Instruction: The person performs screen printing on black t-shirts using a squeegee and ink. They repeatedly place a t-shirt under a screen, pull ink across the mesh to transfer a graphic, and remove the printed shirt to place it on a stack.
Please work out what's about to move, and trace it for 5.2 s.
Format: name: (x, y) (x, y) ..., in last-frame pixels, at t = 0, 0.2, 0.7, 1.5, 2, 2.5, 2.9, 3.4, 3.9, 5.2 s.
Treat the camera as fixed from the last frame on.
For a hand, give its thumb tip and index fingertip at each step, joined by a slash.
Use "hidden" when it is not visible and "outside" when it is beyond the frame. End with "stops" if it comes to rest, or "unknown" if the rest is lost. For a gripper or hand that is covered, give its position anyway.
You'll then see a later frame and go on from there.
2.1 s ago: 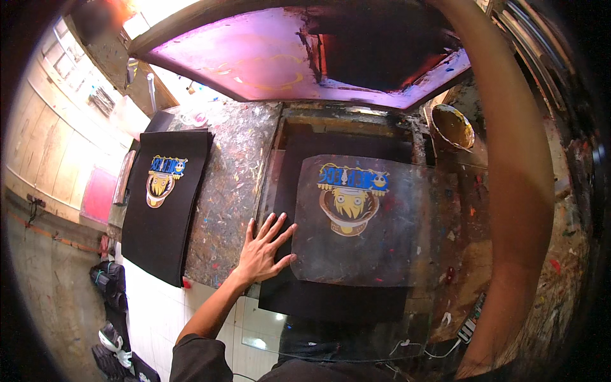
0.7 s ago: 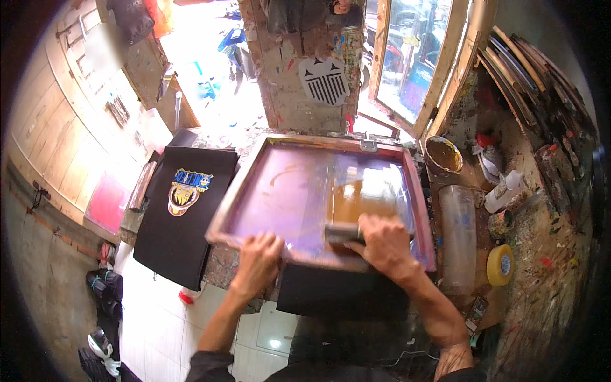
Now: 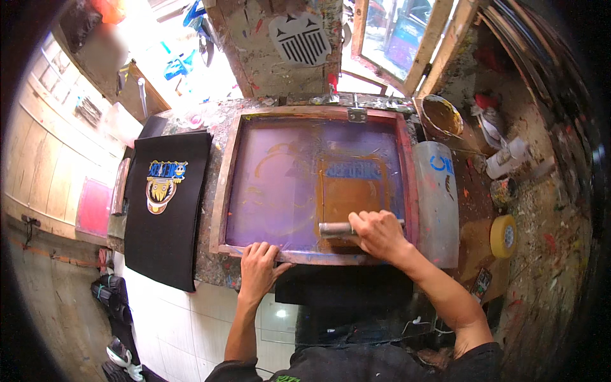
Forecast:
wooden screen-printing frame with purple mesh: (317, 181) (319, 178) (290, 95) (293, 69) (279, 85) (314, 62) (317, 58) (310, 63) (309, 64) (308, 182)
squeegee: (353, 230) (355, 233) (362, 30) (369, 2) (346, 16) hidden hidden hidden hidden (352, 190)
clear plastic film with printed design: (437, 202) (437, 202) (429, 207) (460, 207) (447, 201) (372, 208) (371, 206) (368, 208) (367, 209) (412, 199)
black fabric piece with cartoon print: (342, 285) (342, 285) (342, 285) (207, 209) (162, 213) (162, 213) (162, 213) (162, 213) (162, 213) hidden
black fabric piece with cartoon print: hidden hidden hidden (342, 230) (342, 230) (348, 216) (348, 214) (347, 214) (344, 220) (345, 276)
left hand: (290, 264)/(276, 251) (288, 256)/(272, 244) (418, 259)/(418, 228) (127, 234)/(118, 235) (448, 274)/(454, 250) (308, 253)/(303, 220) (311, 255)/(307, 221) (312, 253)/(307, 219) (308, 252)/(304, 220) (301, 263)/(286, 252)
right hand: (356, 227)/(358, 221) (347, 241)/(359, 226) (355, 40)/(397, 30) (359, 3)/outside (343, 32)/(371, 22) outside/(382, 4) outside outside outside (357, 196)/(357, 186)

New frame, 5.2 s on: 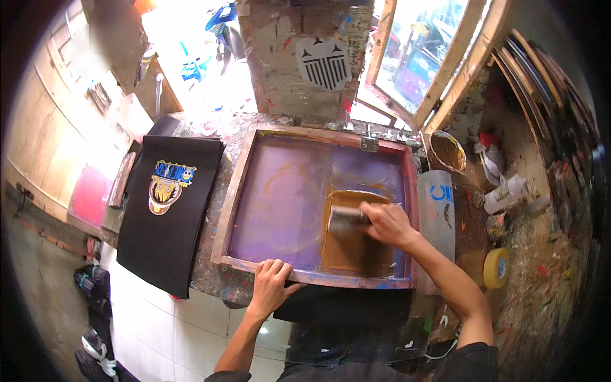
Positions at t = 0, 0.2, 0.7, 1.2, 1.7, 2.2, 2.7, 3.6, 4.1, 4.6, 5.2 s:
wooden screen-printing frame with purple mesh: (320, 205) (322, 202) (327, 206) (358, 192) (341, 98) (347, 87) (324, 94) (350, 84) (349, 85) (359, 84) (357, 167)
squeegee: (361, 218) (362, 214) (358, 237) (387, 222) (393, 44) (421, 41) (396, 45) (387, 22) hidden hidden (381, 147)
clear plastic film with printed design: (437, 220) (437, 220) (437, 220) (437, 220) (437, 220) (437, 220) (437, 220) (380, 236) (375, 233) (389, 236) (449, 253)
black fabric piece with cartoon print: (344, 304) (344, 304) (344, 304) (344, 304) (351, 239) (356, 243) (250, 234) (175, 222) stops
black fabric piece with cartoon print: hidden hidden hidden hidden hidden hidden (358, 240) (357, 241) (356, 239) (367, 241) (404, 340)
left hand: (303, 284)/(290, 271) (305, 285)/(293, 271) (299, 288)/(290, 272) (312, 248)/(294, 233) (335, 244)/(320, 214) (333, 174)/(328, 157) (154, 212)/(152, 209) (306, 276)/(307, 245) (309, 278)/(307, 245) (311, 274)/(310, 242) (309, 201)/(287, 170)
right hand: (365, 224)/(367, 214) (370, 217)/(369, 205) (351, 242)/(366, 233) (368, 232)/(401, 220) (387, 54)/(414, 53) (418, 41)/(442, 38) (406, 39)/(433, 39) (390, 25)/(408, 27) (392, 10)/(411, 18) (396, 21)/(415, 27) (377, 159)/(404, 136)

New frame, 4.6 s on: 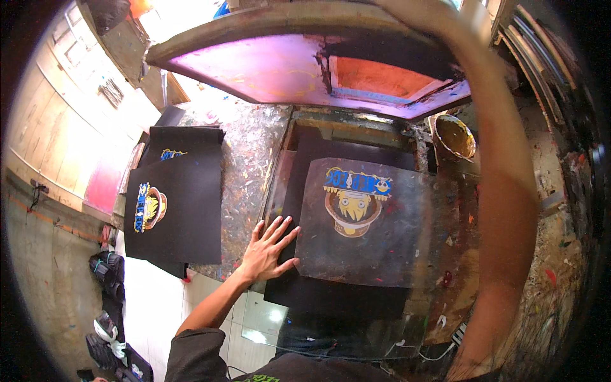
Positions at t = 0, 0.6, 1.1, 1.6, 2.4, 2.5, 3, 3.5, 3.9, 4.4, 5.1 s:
wooden screen-printing frame with purple mesh: (315, 67) (311, 151) (311, 193) (311, 196) (310, 154) (300, 123) (267, 85) (281, 75) (262, 107) (300, 75) (305, 69)
squeegee: hidden (333, 128) (343, 256) (344, 188) (320, 121) (317, 69) (340, 20) (349, 11) (338, 39) (324, 3) (331, 2)
clear plastic film with printed design: (370, 223) (422, 243) (422, 243) (422, 243) (422, 243) (422, 243) (422, 243) (422, 243) (405, 212) (360, 226) (354, 217)
black fabric piece with cartoon print: (344, 229) (321, 341) (321, 341) (321, 341) (321, 341) (321, 341) (327, 232) (193, 208) (164, 210) stops
black fabric piece with cartoon print: hidden hidden hidden hidden hidden hidden hidden (300, 250) (300, 250) (335, 232) (335, 227)
left hand: (294, 264)/(292, 231) (272, 189)/(241, 161) (283, 269)/(266, 256) (278, 277)/(264, 260) (290, 223)/(277, 211) (368, 267)/(377, 242) (294, 144)/(294, 130) (114, 234)/(105, 238) (418, 262)/(428, 247) (291, 265)/(290, 232) (289, 273)/(288, 238)
right hand: outside/(372, 0) (327, 141)/(362, 114) (352, 250)/(351, 247) (337, 197)/(351, 186) (309, 135)/(357, 112) (315, 77)/(368, 72) (328, 18)/(375, 21) (351, 9)/(391, 4) (328, 43)/(370, 39) (323, 2)/(358, 5) outside

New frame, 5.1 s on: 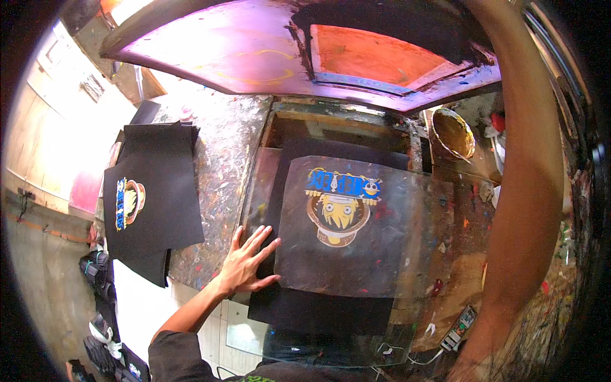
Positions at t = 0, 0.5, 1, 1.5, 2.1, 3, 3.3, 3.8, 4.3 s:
wooden screen-printing frame with purple mesh: (301, 53) (295, 60) (313, 145) (310, 194) (301, 188) (303, 196) (291, 143) (292, 52) (283, 67)
squeegee: outside outside (353, 93) (322, 259) (343, 191) (327, 259) (332, 89) outside outside
clear plastic film with printed design: (351, 227) (359, 235) (433, 248) stops
black fabric piece with cartoon print: (329, 234) (328, 241) (315, 307) (315, 307) (315, 307) (315, 307) (315, 307) (336, 256) (301, 277)
left hand: (278, 277)/(278, 240) (279, 271)/(280, 234) (287, 200)/(263, 161) (280, 273)/(261, 257) (279, 278)/(258, 263) (260, 266)/(237, 248) (378, 288)/(380, 252) (307, 292)/(298, 264) (264, 171)/(256, 162)
right hand: outside outside (334, 103)/(395, 90) (327, 261)/(328, 256) (343, 201)/(350, 186) (310, 263)/(343, 250) (315, 102)/(386, 88) outside outside/(415, 10)

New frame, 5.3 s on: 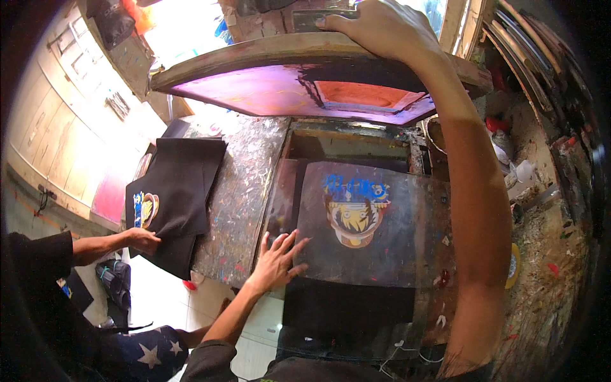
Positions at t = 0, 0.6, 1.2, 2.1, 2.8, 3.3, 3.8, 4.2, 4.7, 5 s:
wooden screen-printing frame with purple mesh: (310, 84) (316, 70) (311, 73) (314, 139) (320, 195) (317, 196) (314, 172) (299, 99) (305, 80) (314, 78)
squeegee: (327, 20) hidden hidden (344, 109) (355, 189) (341, 238) (344, 188) (322, 45) (357, 10) (375, 15)
clear plastic film with printed design: (372, 225) (360, 220) (358, 219) (435, 242) stops
black fabric piece with cartoon print: (351, 246) (343, 232) (338, 232) (304, 287) (304, 287) (304, 287) (304, 287) (334, 235) (202, 209) (143, 205)
left hand: (304, 266)/(305, 239) (296, 265)/(296, 230) (297, 260)/(297, 226) (298, 182)/(267, 147) (291, 270)/(280, 254) (286, 274)/(275, 258) (275, 210)/(254, 190) (294, 208)/(290, 190) (154, 228)/(152, 227) (168, 216)/(169, 213)
right hand: (329, 26)/(372, 33) outside outside (328, 113)/(371, 94) (359, 190)/(362, 184) (337, 241)/(351, 233) (335, 194)/(372, 175) (314, 44)/(362, 42) (356, 9)/(387, 13) (383, 10)/(403, 7)

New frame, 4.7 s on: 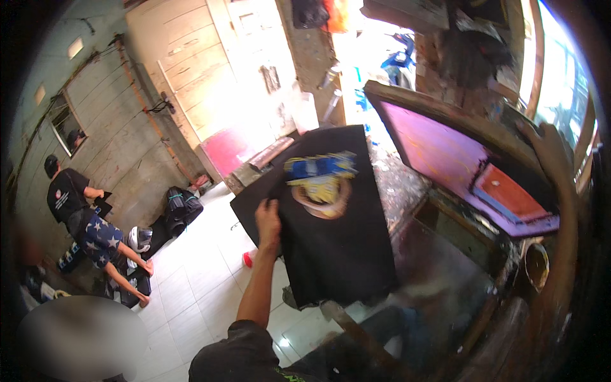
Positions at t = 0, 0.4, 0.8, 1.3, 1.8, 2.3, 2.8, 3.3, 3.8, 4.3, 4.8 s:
wooden screen-printing frame with purple mesh: (463, 162) (465, 161) (459, 163) (466, 168) (475, 179) (470, 164) (463, 163) (471, 165) (474, 162) (466, 166) (420, 258)
squeegee: (520, 121) (528, 129) (521, 132) (511, 128) (505, 135) (506, 118) hidden hidden hidden (510, 121) (419, 309)
clear plastic film with printed design: (511, 339) (511, 339) (511, 339) (509, 341) (508, 342) (456, 307) (445, 295) (448, 294) (450, 299) (453, 309) (499, 344)
black fabric piece with cartoon print: (329, 218) (267, 178) (272, 192) stops
black fabric piece with cartoon print: (253, 205) (253, 205) (291, 203) (356, 251) (431, 300) (425, 297) (419, 294) (421, 295) (422, 298) (417, 300) (417, 300)
left hand: (268, 204)/(264, 201) (278, 201)/(280, 199) (302, 205)/(299, 209) (373, 267)/(375, 260) outside (374, 310)/(387, 289) (366, 305)/(381, 282) (369, 307)/(383, 283) (371, 308)/(387, 284) (398, 318)/(412, 301) (354, 299)/(356, 281)
right hand: (522, 123)/(538, 133) (536, 129)/(549, 129) (523, 131)/(542, 131) (506, 129)/(523, 137) (500, 135)/(520, 146) (507, 120)/(523, 123) (503, 116)/(521, 120) (511, 108)/(534, 111) (513, 113)/(532, 118) (507, 126)/(524, 134) (412, 314)/(426, 310)

